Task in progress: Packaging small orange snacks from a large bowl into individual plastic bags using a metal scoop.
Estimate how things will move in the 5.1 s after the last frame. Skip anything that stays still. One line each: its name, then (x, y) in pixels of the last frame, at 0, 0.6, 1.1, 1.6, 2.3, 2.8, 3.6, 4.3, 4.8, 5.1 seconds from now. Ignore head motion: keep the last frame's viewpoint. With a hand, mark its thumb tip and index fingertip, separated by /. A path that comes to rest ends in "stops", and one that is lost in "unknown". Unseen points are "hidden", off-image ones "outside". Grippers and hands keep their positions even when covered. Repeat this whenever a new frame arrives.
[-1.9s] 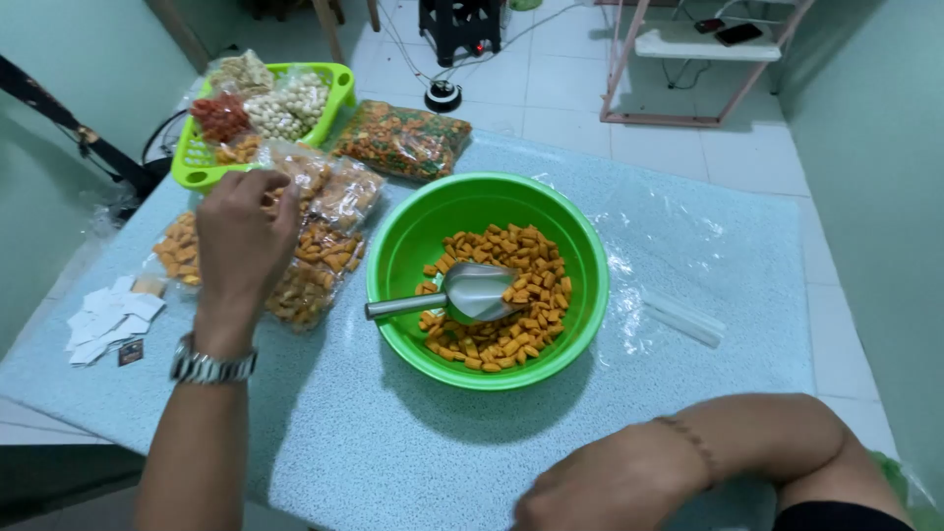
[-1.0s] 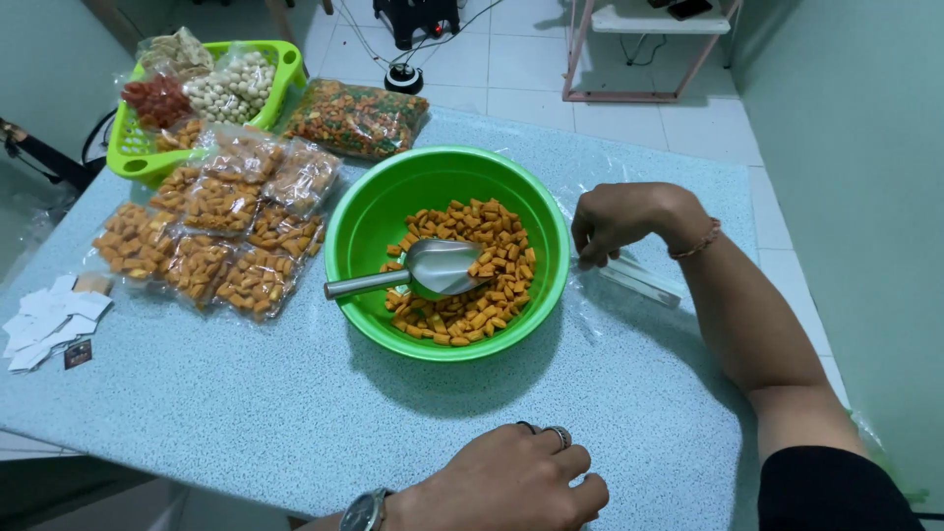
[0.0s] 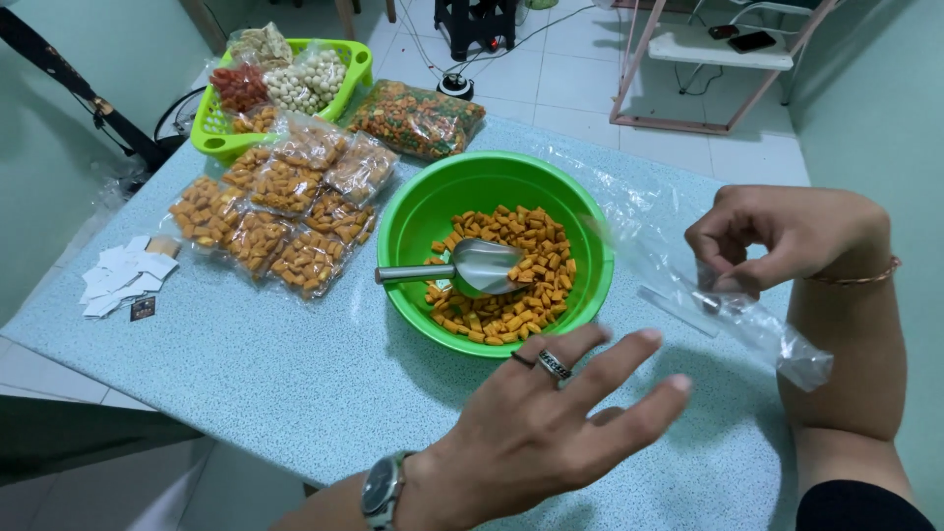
clear plastic bag: (715, 307) (524, 327) (477, 327) (496, 323) (510, 410) (514, 397) (536, 381) (541, 312) (538, 375) (521, 384)
left hand: (643, 400)/(675, 388) (482, 276)/(480, 264) (455, 286)/(420, 189) (442, 281)/(409, 223) (486, 324)/(485, 269) (481, 443)/(551, 331) (496, 387)/(522, 280) (488, 312)/(468, 284) (517, 400)/(544, 387) (511, 438)/(514, 435)
right hand: (714, 297)/(740, 283) (641, 277)/(514, 252) (517, 301)/(479, 251) (526, 304)/(493, 246) (545, 356)/(533, 349) (543, 332)/(537, 328) (526, 311)/(469, 266) (533, 264)/(524, 237) (518, 312)/(505, 288) (518, 320)/(516, 311)

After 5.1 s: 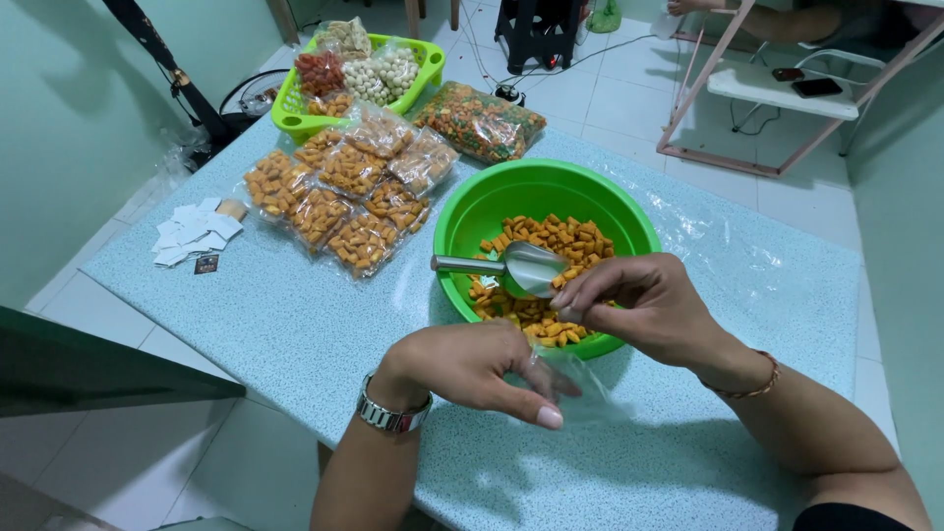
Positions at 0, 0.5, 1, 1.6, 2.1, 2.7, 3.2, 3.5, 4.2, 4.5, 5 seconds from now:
clear plastic bag: (572, 376) (611, 368) (628, 352) (622, 338) (624, 299) (624, 325) (603, 421) (577, 435) (580, 414) (550, 384) (588, 297)
left hand: (556, 427)/(555, 427) (551, 406)/(607, 375) (533, 366)/(564, 354) (548, 304)/(553, 287) (528, 299)/(523, 214) (512, 287)/(503, 215) (538, 329)/(548, 272) (541, 322)/(559, 276) (551, 349)/(573, 305) (531, 313)/(540, 266) (553, 289)/(528, 270)
right hand: (570, 318)/(571, 309) (604, 363)/(519, 317) (595, 376)/(545, 283) (582, 345)/(564, 224) (615, 304)/(585, 226) (644, 315)/(554, 250) (622, 340)/(557, 318) (664, 407)/(636, 392) (608, 322)/(570, 306) (601, 292)/(565, 279) (598, 378)/(583, 209)

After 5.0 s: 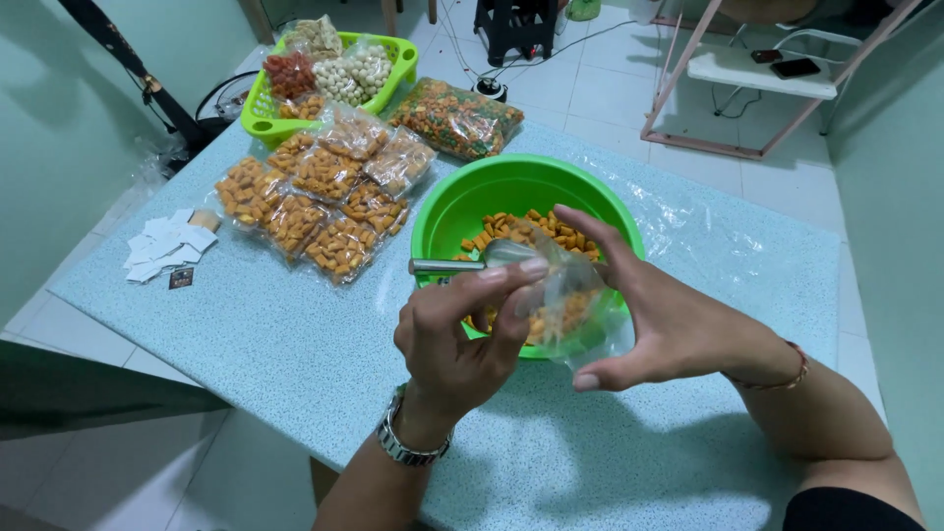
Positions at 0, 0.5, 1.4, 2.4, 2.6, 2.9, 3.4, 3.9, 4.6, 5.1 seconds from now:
clear plastic bag: (561, 302) (582, 304) (563, 343) (592, 327) (592, 312) (595, 271) (576, 290) (568, 309) (571, 319) (663, 179)
left hand: (523, 298)/(495, 281) (549, 405)/(527, 271) (558, 430)/(612, 360) (586, 415)/(639, 357) (553, 397)/(602, 323) (526, 358)/(549, 282) (568, 350)/(571, 322) (541, 362)/(562, 334) (549, 360)/(576, 344) (480, 289)/(471, 250)
right hand: (575, 385)/(554, 210) (602, 361)/(555, 225) (598, 397)/(530, 287) (616, 365)/(558, 264) (613, 352)/(573, 245) (602, 323)/(588, 202) (568, 345)/(546, 234) (565, 353)/(529, 242) (585, 383)/(527, 258) (638, 259)/(664, 104)

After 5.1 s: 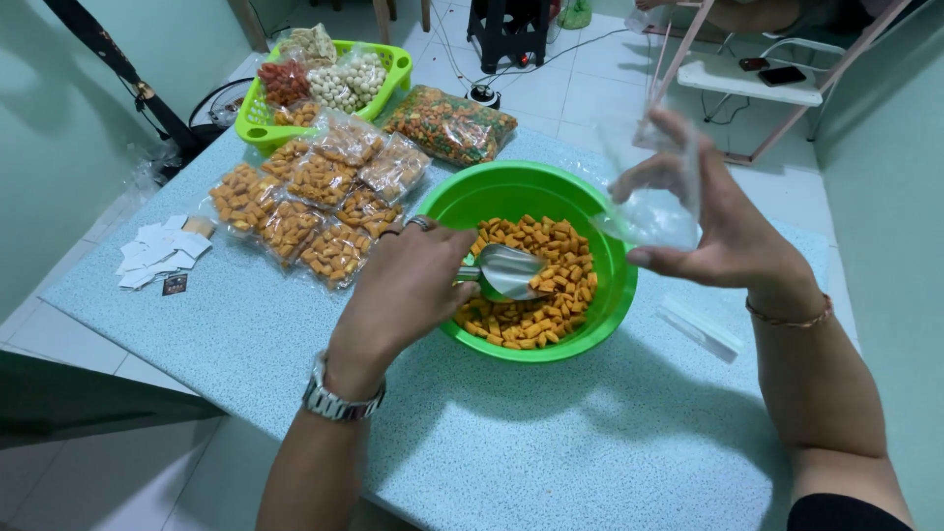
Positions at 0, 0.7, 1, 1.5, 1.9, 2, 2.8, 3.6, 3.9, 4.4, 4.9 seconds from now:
clear plastic bag: (652, 184) (761, 99) (774, 99) (651, 147) (572, 205) (562, 216) (549, 229) (545, 244) (531, 257) (541, 251) (551, 252)
metal scoop: (501, 273) (501, 233) (531, 247) (535, 250) (544, 280) (539, 287) (429, 269) (463, 267) (482, 253) (491, 250) (449, 255)
left hand: (475, 293)/(466, 255) (476, 229)/(471, 230) (493, 257)/(494, 244) (492, 256)/(498, 258) (503, 300)/(504, 287) (494, 309)/(498, 295) (382, 299)/(380, 275) (414, 289)/(416, 269) (435, 273)/(436, 257) (437, 268)/(446, 248) (413, 266)/(419, 259)
right hand: (630, 262)/(651, 112) (739, 124)/(702, 74) (714, 134)/(721, 71) (635, 157)/(680, 99) (580, 214)/(577, 142) (585, 223)/(563, 153) (545, 255)/(539, 181) (543, 278)/(530, 203) (540, 291)/(511, 214) (541, 283)/(516, 203) (560, 242)/(543, 181)

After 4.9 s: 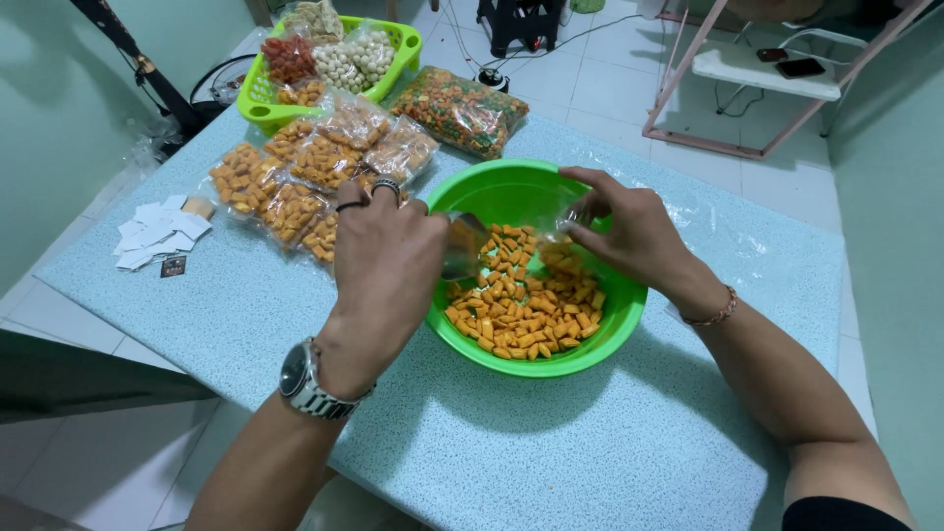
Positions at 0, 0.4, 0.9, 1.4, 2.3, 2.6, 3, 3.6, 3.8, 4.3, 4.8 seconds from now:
clear plastic bag: (563, 243) (563, 236) (556, 238) (539, 250) (540, 246) (547, 245) (563, 222) (568, 263) (574, 279) (461, 398) (409, 397)
metal scoop: (460, 245) (516, 292) (494, 279) (462, 255) (495, 220) (502, 222) (483, 254) (491, 268) stops
left hand: (422, 255)/(429, 248) (468, 300)/(474, 289) (442, 289)/(450, 270) (411, 267)/(413, 253) (441, 230)/(449, 217) (451, 225)/(459, 214) (448, 284)/(435, 268) (557, 303)/(526, 224) (573, 289)/(564, 294) (428, 373)/(422, 407) (353, 396)/(310, 385)
right hand: (573, 233)/(559, 170) (573, 218)/(570, 154) (565, 239)/(543, 185) (559, 250)/(532, 207) (557, 245)/(543, 243) (558, 238)/(548, 242) (583, 195)/(574, 186) (616, 222)/(633, 213) (620, 224)/(612, 170) (486, 498)/(455, 383) (480, 467)/(504, 457)

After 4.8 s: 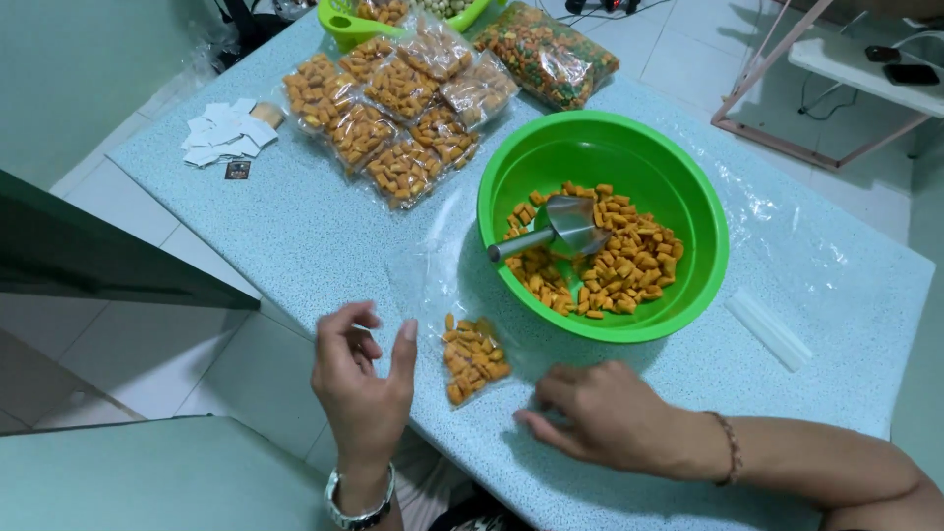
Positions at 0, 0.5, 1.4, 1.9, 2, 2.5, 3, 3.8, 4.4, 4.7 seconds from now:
left hand: (411, 327)/(371, 308) (452, 377)/(464, 358) (468, 325)/(467, 320) (438, 301)/(458, 280) (441, 310)/(462, 290) (431, 272)/(401, 226) (455, 311)/(421, 223) (454, 323)/(452, 307) (433, 335)/(471, 297) (465, 325)/(490, 307)
right hand: (519, 420)/(542, 417) (488, 460)/(480, 363) (488, 453)/(468, 374) (489, 450)/(463, 376) (489, 450)/(463, 376) (490, 451)/(461, 379) (491, 449)/(462, 380) (487, 453)/(468, 362) (487, 448)/(485, 343) (488, 447)/(490, 343)

